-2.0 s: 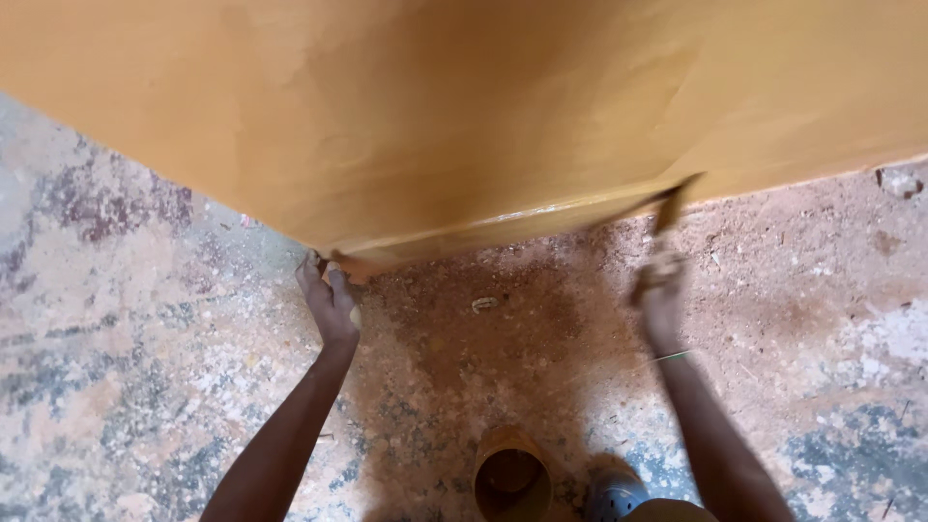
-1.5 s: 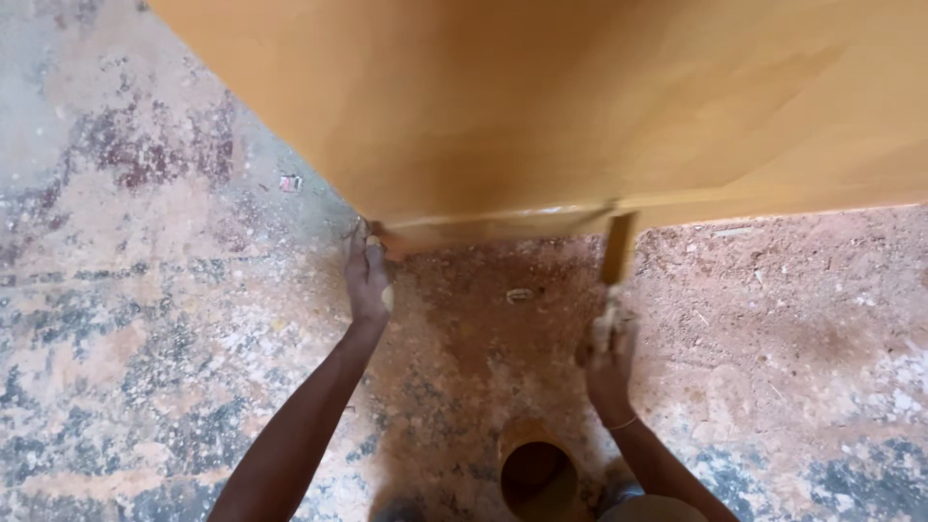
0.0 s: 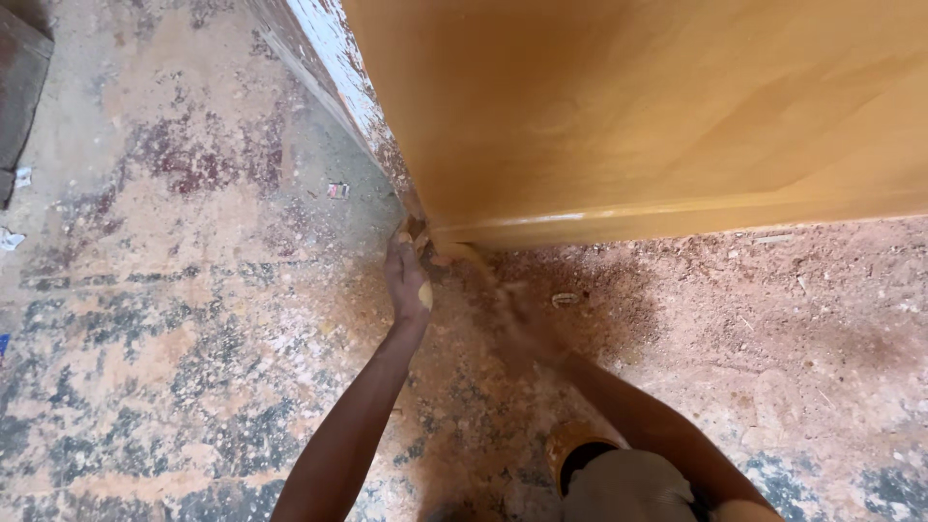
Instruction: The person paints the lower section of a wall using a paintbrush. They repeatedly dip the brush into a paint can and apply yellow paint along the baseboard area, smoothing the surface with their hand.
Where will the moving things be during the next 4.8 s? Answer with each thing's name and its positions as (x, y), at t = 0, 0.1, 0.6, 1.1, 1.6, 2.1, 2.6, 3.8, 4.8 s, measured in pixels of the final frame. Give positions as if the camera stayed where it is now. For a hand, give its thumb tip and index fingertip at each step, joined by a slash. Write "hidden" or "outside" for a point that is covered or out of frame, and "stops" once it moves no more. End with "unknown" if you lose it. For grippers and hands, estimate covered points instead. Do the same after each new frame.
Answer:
wide flat paintbrush: (487, 276) (542, 277) (574, 276) (768, 272) (571, 272) (752, 239) (717, 256) (706, 231) (550, 270)
left hand: (406, 239)/(411, 221) (408, 239)/(407, 222) (425, 243)/(417, 222) (422, 239)/(419, 219) (420, 239)/(413, 219) (424, 237)/(413, 219) (410, 237)/(393, 220) (418, 239)/(405, 221) (427, 240)/(418, 221)
right hand: (498, 312)/(495, 304) (549, 299)/(545, 293) (593, 299)/(599, 286) (759, 287)/(759, 289) (598, 310)/(589, 308) (737, 278)/(747, 267) (715, 287)/(714, 285) (687, 275)/(700, 256) (589, 318)/(590, 296)

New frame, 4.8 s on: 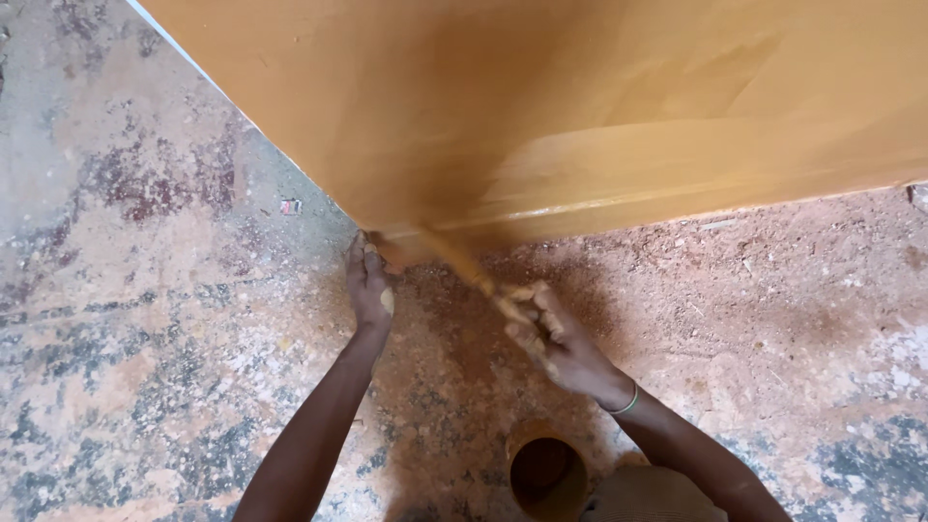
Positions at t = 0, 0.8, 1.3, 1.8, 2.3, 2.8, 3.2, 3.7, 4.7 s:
wide flat paintbrush: (471, 273) (496, 260) (455, 183) (433, 297) (474, 276) (387, 291) (540, 251) (398, 278) (458, 243)
left hand: (370, 250)/(363, 232) (373, 242)/(370, 223) (363, 243)/(370, 227) (386, 296)/(400, 302) (512, 313)/(499, 307) (429, 326)/(408, 310) (536, 295)/(531, 278) (423, 297)/(416, 283) (482, 278)/(468, 268)
right hand: (512, 318)/(511, 296) (515, 312)/(517, 303) (500, 292)/(499, 229) (453, 340)/(448, 311) (519, 335)/(503, 303) (627, 249)/(617, 196) (627, 261)/(618, 206) (626, 255)/(613, 206) (619, 252)/(605, 210)

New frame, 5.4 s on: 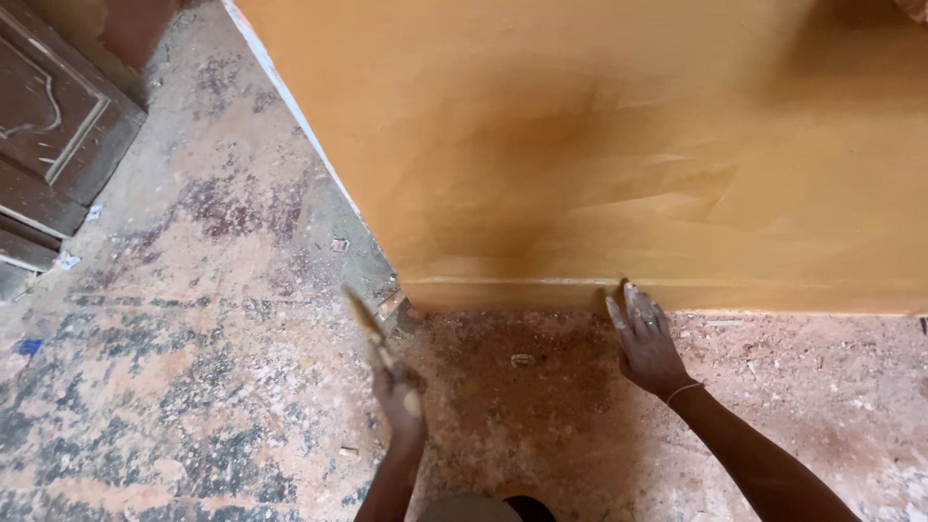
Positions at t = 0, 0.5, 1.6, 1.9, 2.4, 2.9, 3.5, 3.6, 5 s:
wide flat paintbrush: (374, 334) (542, 313) (472, 313) (370, 299) (542, 284) (375, 268) (398, 253) (408, 287) (456, 232)
left hand: (401, 359)/(382, 343) (545, 356)/(536, 316) (495, 365)/(474, 300) (401, 336)/(375, 306) (541, 349)/(528, 292) (399, 304)/(401, 292) (405, 323)/(395, 286) (408, 339)/(402, 306) (459, 326)/(421, 279)
right hand: (624, 337)/(613, 293) (617, 336)/(602, 296) (601, 321)/(612, 274) (596, 320)/(609, 274) (600, 319)/(605, 270) (594, 319)/(599, 272) (589, 318)/(593, 269) (587, 318)/(590, 268) (597, 320)/(598, 272)

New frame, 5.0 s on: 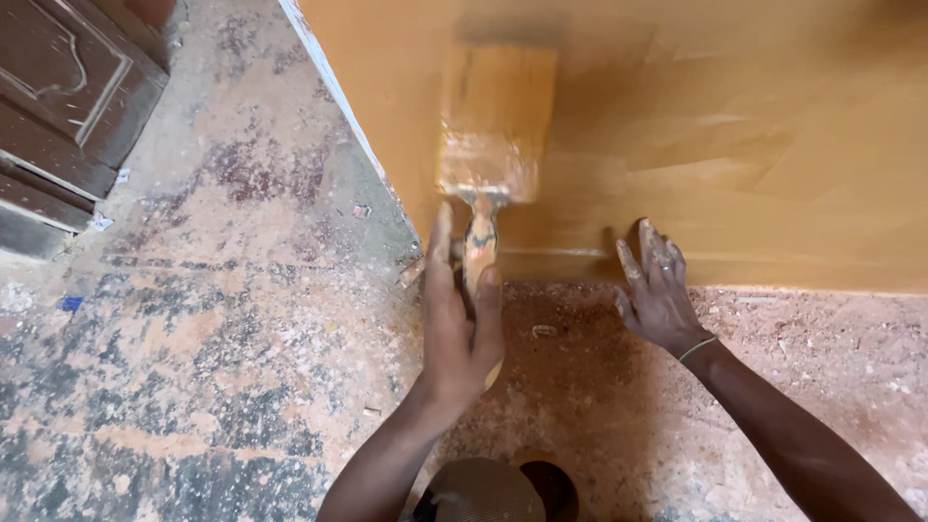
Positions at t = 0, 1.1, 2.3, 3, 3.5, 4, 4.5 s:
wide flat paintbrush: (487, 174) (555, 192) (570, 283) (730, 179) (602, 269) (908, 120) (684, 276)
left hand: (486, 273)/(450, 220) (556, 266)/(561, 244) (566, 320)/(564, 303) (559, 188)/(532, 105) (555, 192)/(527, 112) (552, 202)/(520, 129) (552, 198)/(517, 119)
right hand: (619, 288)/(624, 239) (624, 277)/(645, 225) (640, 301)/(632, 270) (687, 225)/(678, 220) (587, 306)/(597, 277) (841, 242)/(821, 193) (687, 320)/(671, 296)

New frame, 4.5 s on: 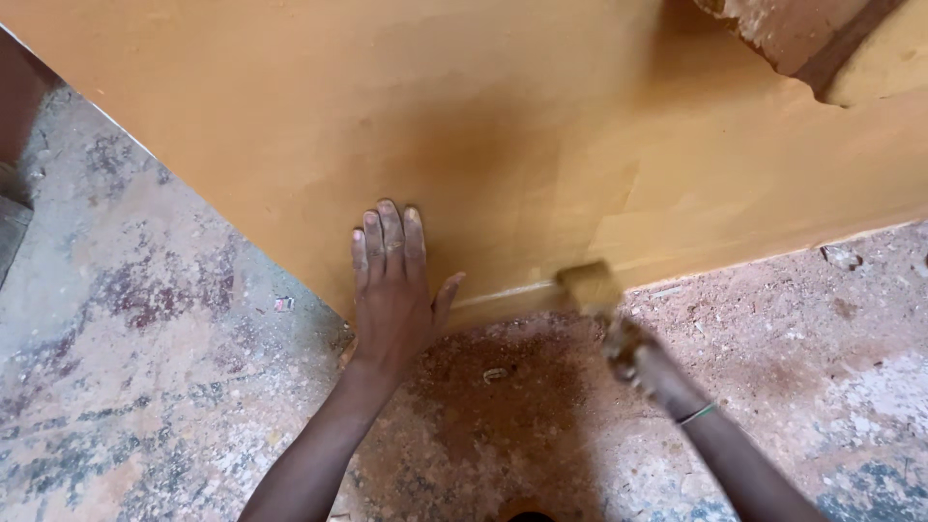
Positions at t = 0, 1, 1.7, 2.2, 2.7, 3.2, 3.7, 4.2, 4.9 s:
wide flat paintbrush: (597, 302) (652, 286) (698, 319) (500, 327) (639, 269) (643, 260) (515, 287) (797, 242) (493, 291)
left hand: (458, 274)/(405, 212) (451, 265)/(397, 207) (447, 270)/(396, 211) (448, 269)/(395, 210) (451, 270)/(401, 212) (447, 273)/(397, 211) (447, 274)/(391, 209) (407, 282)/(352, 215) (351, 275)/(249, 209)
right hand: (611, 343)/(592, 321) (640, 318)/(638, 302) (673, 338)/(692, 317) (513, 368)/(510, 338) (626, 311)/(627, 286) (638, 318)/(649, 285) (533, 340)/(541, 295) (771, 266)/(775, 263) (530, 353)/(519, 331)

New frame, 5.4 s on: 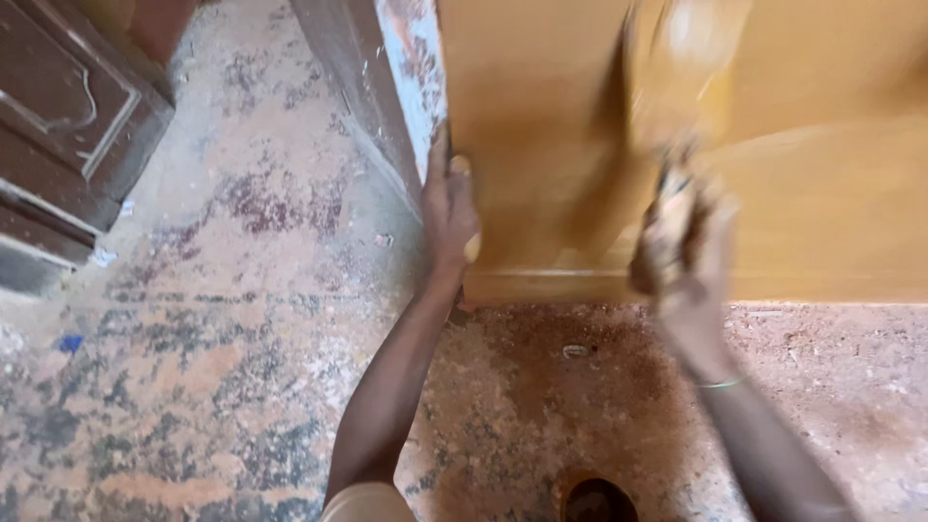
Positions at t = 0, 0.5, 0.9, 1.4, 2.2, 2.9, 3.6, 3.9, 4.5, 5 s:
wide flat paintbrush: (679, 123) (554, 296) (595, 147) (512, 319) (697, 282) (751, 301) (726, 276) (713, 265) (805, 258) (566, 235)
left hand: (461, 159)/(440, 121) (457, 174)/(448, 130) (436, 155)/(455, 133) (425, 154)/(451, 138) (486, 173)/(441, 138) (487, 179)/(437, 150) (480, 180)/(435, 153) (481, 183)/(438, 155) (474, 181)/(440, 150) (450, 180)/(440, 141)
right hand: (651, 226)/(677, 169) (557, 350)/(561, 306) (574, 261)/(572, 218) (513, 345)/(515, 325) (695, 298)/(697, 271) (730, 315)/(720, 324) (723, 292)/(714, 289) (719, 290)/(695, 295) (779, 282)/(781, 277) (583, 302)/(580, 258)

